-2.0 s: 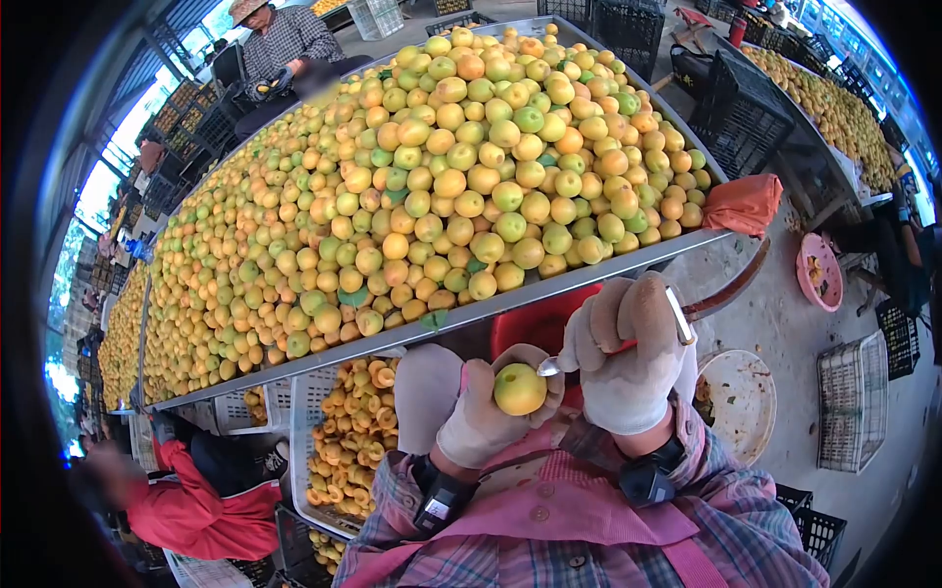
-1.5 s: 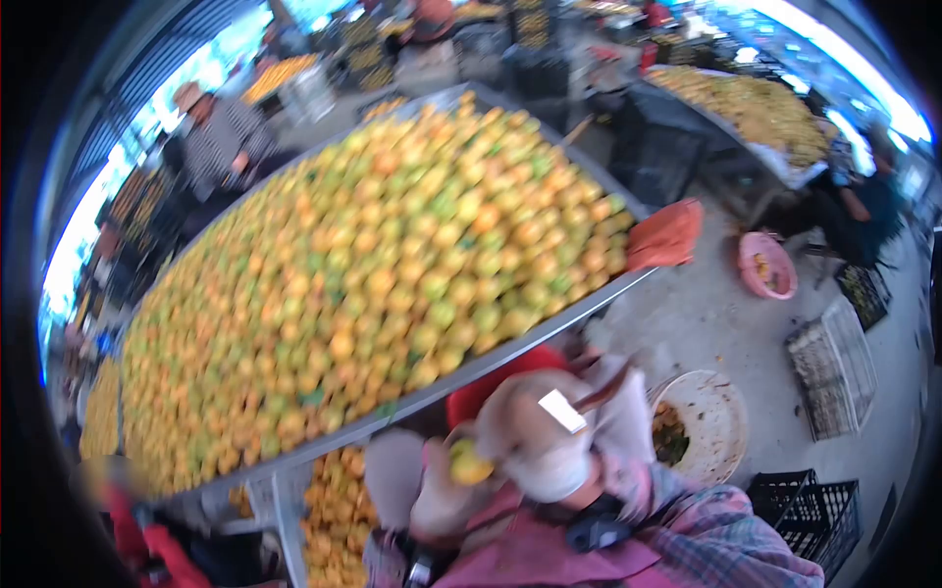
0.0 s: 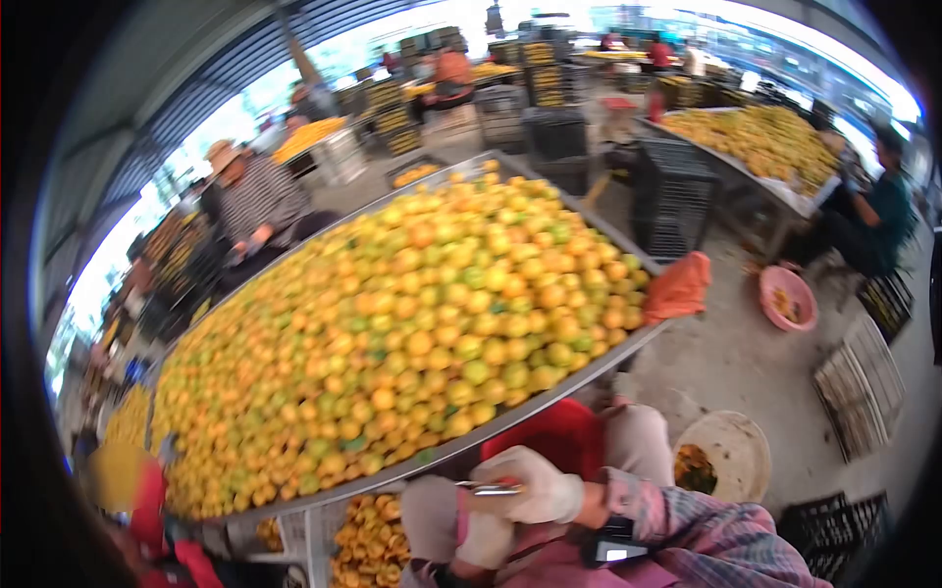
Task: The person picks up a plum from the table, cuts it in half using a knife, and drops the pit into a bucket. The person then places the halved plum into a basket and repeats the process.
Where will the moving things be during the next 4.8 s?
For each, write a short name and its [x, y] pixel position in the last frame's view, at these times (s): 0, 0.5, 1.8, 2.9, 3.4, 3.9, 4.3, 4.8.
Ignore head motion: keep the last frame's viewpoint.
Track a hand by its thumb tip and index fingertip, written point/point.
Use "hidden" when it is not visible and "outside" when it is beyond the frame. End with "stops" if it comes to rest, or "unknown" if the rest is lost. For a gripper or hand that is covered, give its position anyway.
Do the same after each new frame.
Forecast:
red-handled pitting knife with curved blade: [497, 488] [489, 511] [543, 463] [541, 488] [521, 479] [506, 504] [480, 545] [518, 462]
yellow-green plum: hidden hidden [494, 515] [505, 524] [505, 520] [503, 529] [489, 512] [469, 488]
left hand: [512, 503]/[504, 479] [537, 519]/[528, 491] [475, 497]/[514, 485] [527, 525]/[499, 487] [529, 528]/[511, 491] [531, 527]/[518, 496] [525, 543]/[522, 519] [491, 506]/[472, 468]
right hand: [468, 505]/[485, 496] [468, 530]/[474, 519] [540, 441]/[539, 477] [490, 516]/[510, 508] [479, 503]/[491, 502] [460, 515]/[474, 516] [453, 555]/[467, 541] [495, 438]/[488, 444]

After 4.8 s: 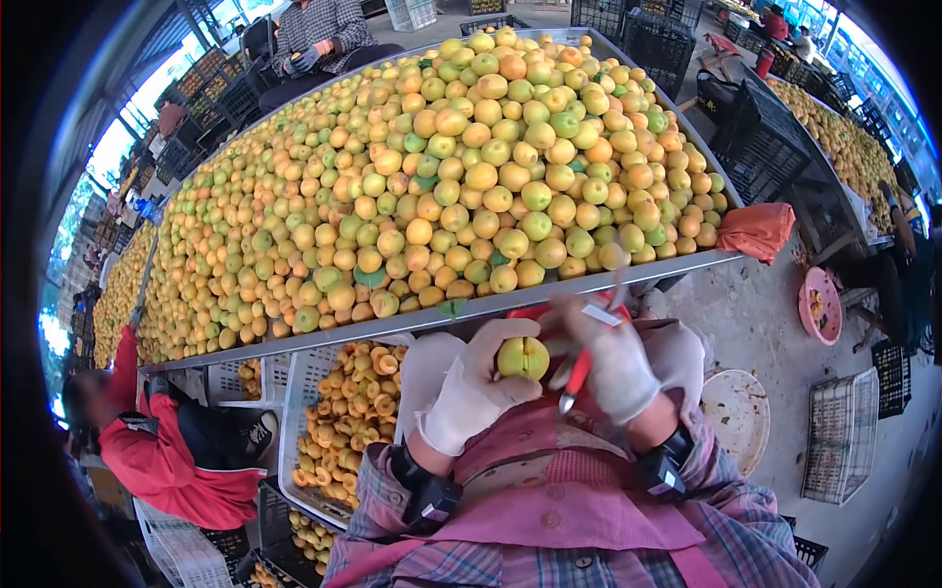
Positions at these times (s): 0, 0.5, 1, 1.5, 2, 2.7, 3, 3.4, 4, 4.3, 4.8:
red-handled pitting knife with curved blade: [592, 341] [550, 356] [545, 354] [530, 368] [496, 345] [505, 321] [606, 344] [619, 360] [609, 357] [606, 359] [563, 368]
yellow-green plum: [523, 360] [511, 367] [507, 363] [494, 367] [396, 380] [426, 387] [503, 383] [504, 383] [509, 391] [506, 393] [519, 401]
left hand: [548, 391]/[531, 334] [526, 393]/[516, 339] [524, 374]/[513, 336] [470, 333]/[474, 326] [411, 394]/[399, 359] [448, 401]/[443, 369] [535, 405]/[526, 360] [540, 401]/[536, 369] [541, 418]/[536, 369] [536, 414]/[535, 377] [537, 425]/[544, 388]
right hand: [578, 303]/[558, 309] [522, 354]/[505, 360] [520, 348]/[510, 372] [503, 370]/[490, 373] [469, 342]/[468, 336] [474, 290]/[474, 329] [599, 307]/[574, 353] [625, 318]/[590, 368] [566, 341]/[580, 366] [563, 356]/[571, 368] [549, 333]/[537, 375]

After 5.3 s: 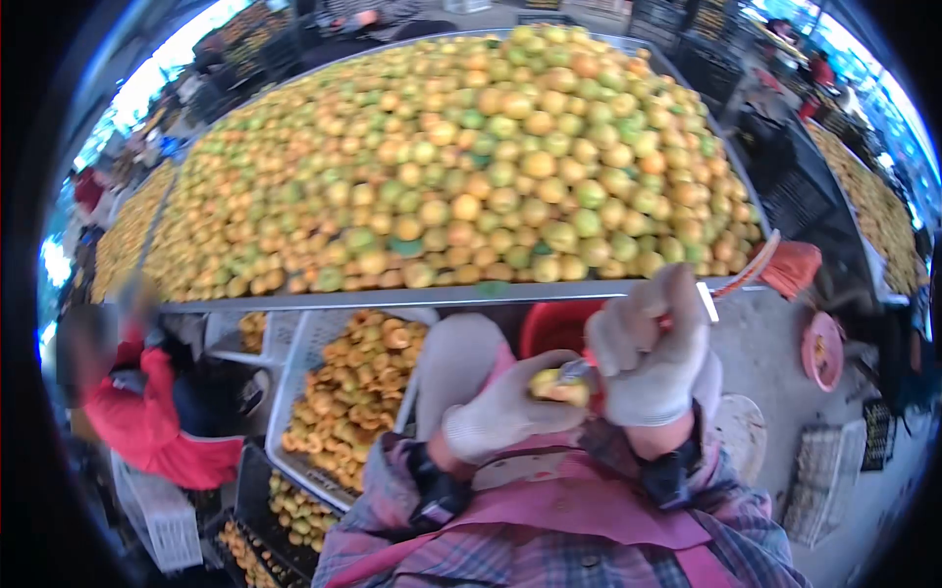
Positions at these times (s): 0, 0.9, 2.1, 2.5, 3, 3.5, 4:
red-handled pitting knife with curved blade: [674, 315] [669, 345] [663, 336] [671, 342] [645, 363] [674, 339] [667, 337]
yellow-green plum: [559, 388] [563, 383] [543, 374] [550, 379] [551, 405] [571, 403] [574, 408]
left hand: [583, 416]/[588, 372] [573, 368]/[591, 362] [529, 332]/[571, 361] [556, 373]/[556, 352] [560, 411]/[560, 355] [603, 418]/[593, 364] [596, 423]/[597, 369]
right hand: [695, 264]/[660, 330] [656, 297]/[643, 353] [668, 289]/[637, 335] [613, 329]/[631, 354] [580, 358]/[579, 366] [657, 314]/[647, 362] [682, 295]/[656, 345]

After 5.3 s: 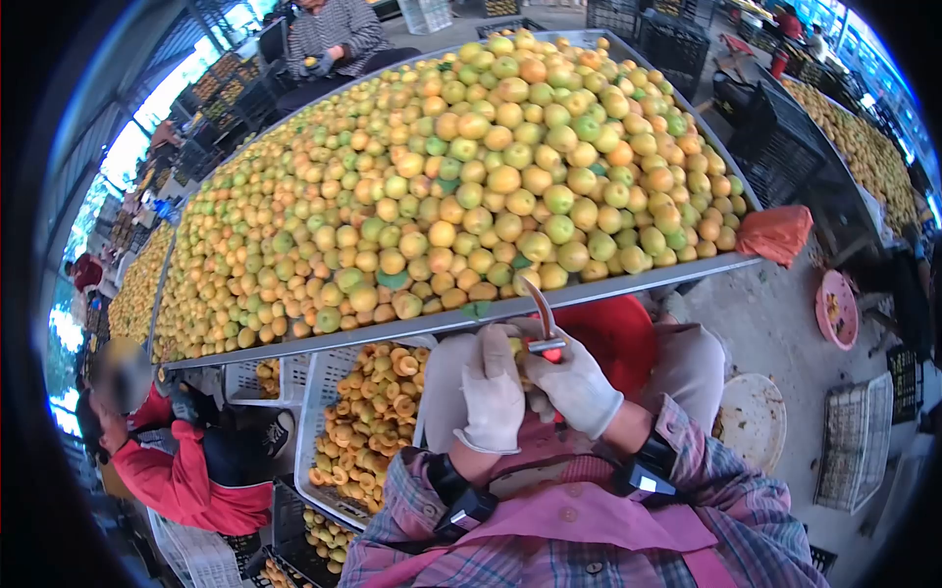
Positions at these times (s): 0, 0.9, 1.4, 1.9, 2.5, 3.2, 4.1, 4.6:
red-handled pitting knife with curved blade: [552, 357] [598, 357] [590, 362] [612, 374] [627, 356] [530, 208] [515, 197] [520, 207]
yellow-green plum: [518, 357] [549, 375] [545, 389] [378, 425] hidden hidden hidden hidden
left hand: [493, 327]/[526, 337] [556, 368]/[560, 363] [546, 375]/[549, 368] [377, 415]/[375, 407] [354, 395]/[358, 398] [458, 334]/[471, 333] [435, 322]/[459, 304] [485, 245]/[482, 226]
right hand: [528, 362]/[512, 334] [570, 360]/[561, 353] [576, 360]/[562, 356] [609, 350]/[598, 346] [618, 340]/[613, 332] [517, 210]/[521, 201] [509, 207]/[521, 182] [514, 214]/[527, 194]

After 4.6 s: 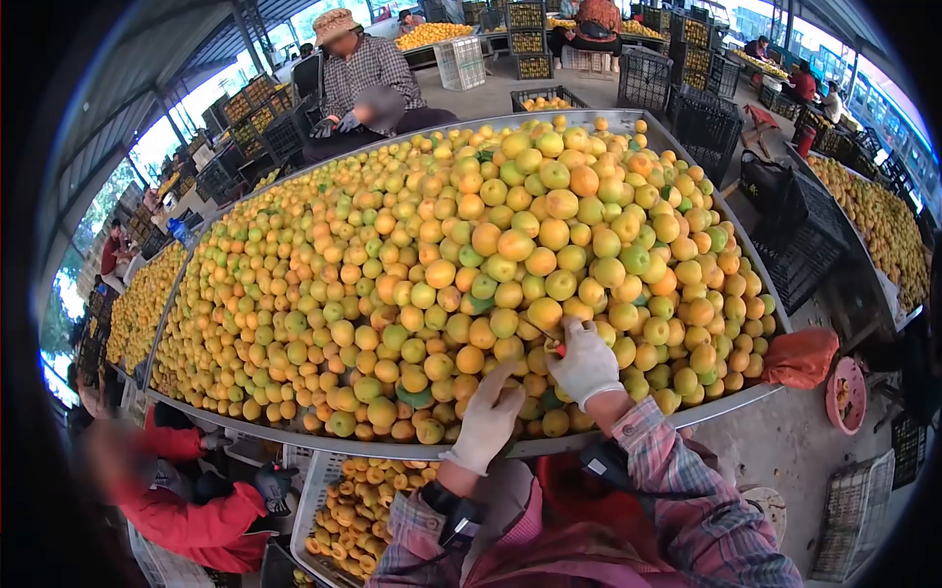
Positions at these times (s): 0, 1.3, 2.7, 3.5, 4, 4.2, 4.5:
red-handled pitting knife with curved blade: [558, 348] [586, 421] [567, 449] [587, 503] [628, 513] [616, 525] [606, 526]
orange-yellow plum: hidden [496, 379] [479, 407] [542, 504] [543, 510] [557, 517] [569, 518]
left hand: [520, 393]/[517, 368] [535, 424]/[513, 399] [486, 428]/[484, 409] [541, 521]/[542, 478] [513, 515]/[562, 495] [524, 515]/[576, 495] [541, 520]/[589, 501]
right hand: [551, 355]/[567, 334] [557, 427]/[565, 396] [544, 447]/[543, 425] [548, 518]/[550, 478] [601, 519]/[602, 484] [596, 537]/[600, 488] [591, 534]/[606, 481]

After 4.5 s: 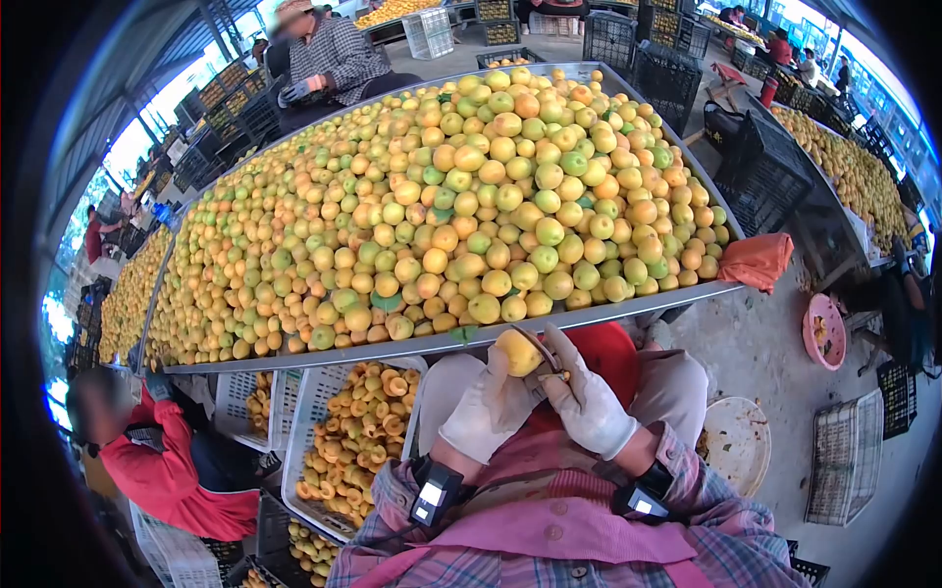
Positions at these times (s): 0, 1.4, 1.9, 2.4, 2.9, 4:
orange-yellow plum: [517, 353] [540, 350] [542, 341] [534, 341] [537, 348] [529, 373]
left hand: [488, 350]/[536, 340] [536, 360]/[541, 340] [535, 347]/[538, 325] [559, 360]/[535, 329] [563, 374]/[538, 332] [553, 384]/[527, 361]
right hand: [546, 384]/[552, 328] [552, 380]/[567, 321] [553, 371]/[565, 315] [550, 371]/[562, 314] [551, 377]/[563, 321] [525, 414]/[520, 355]

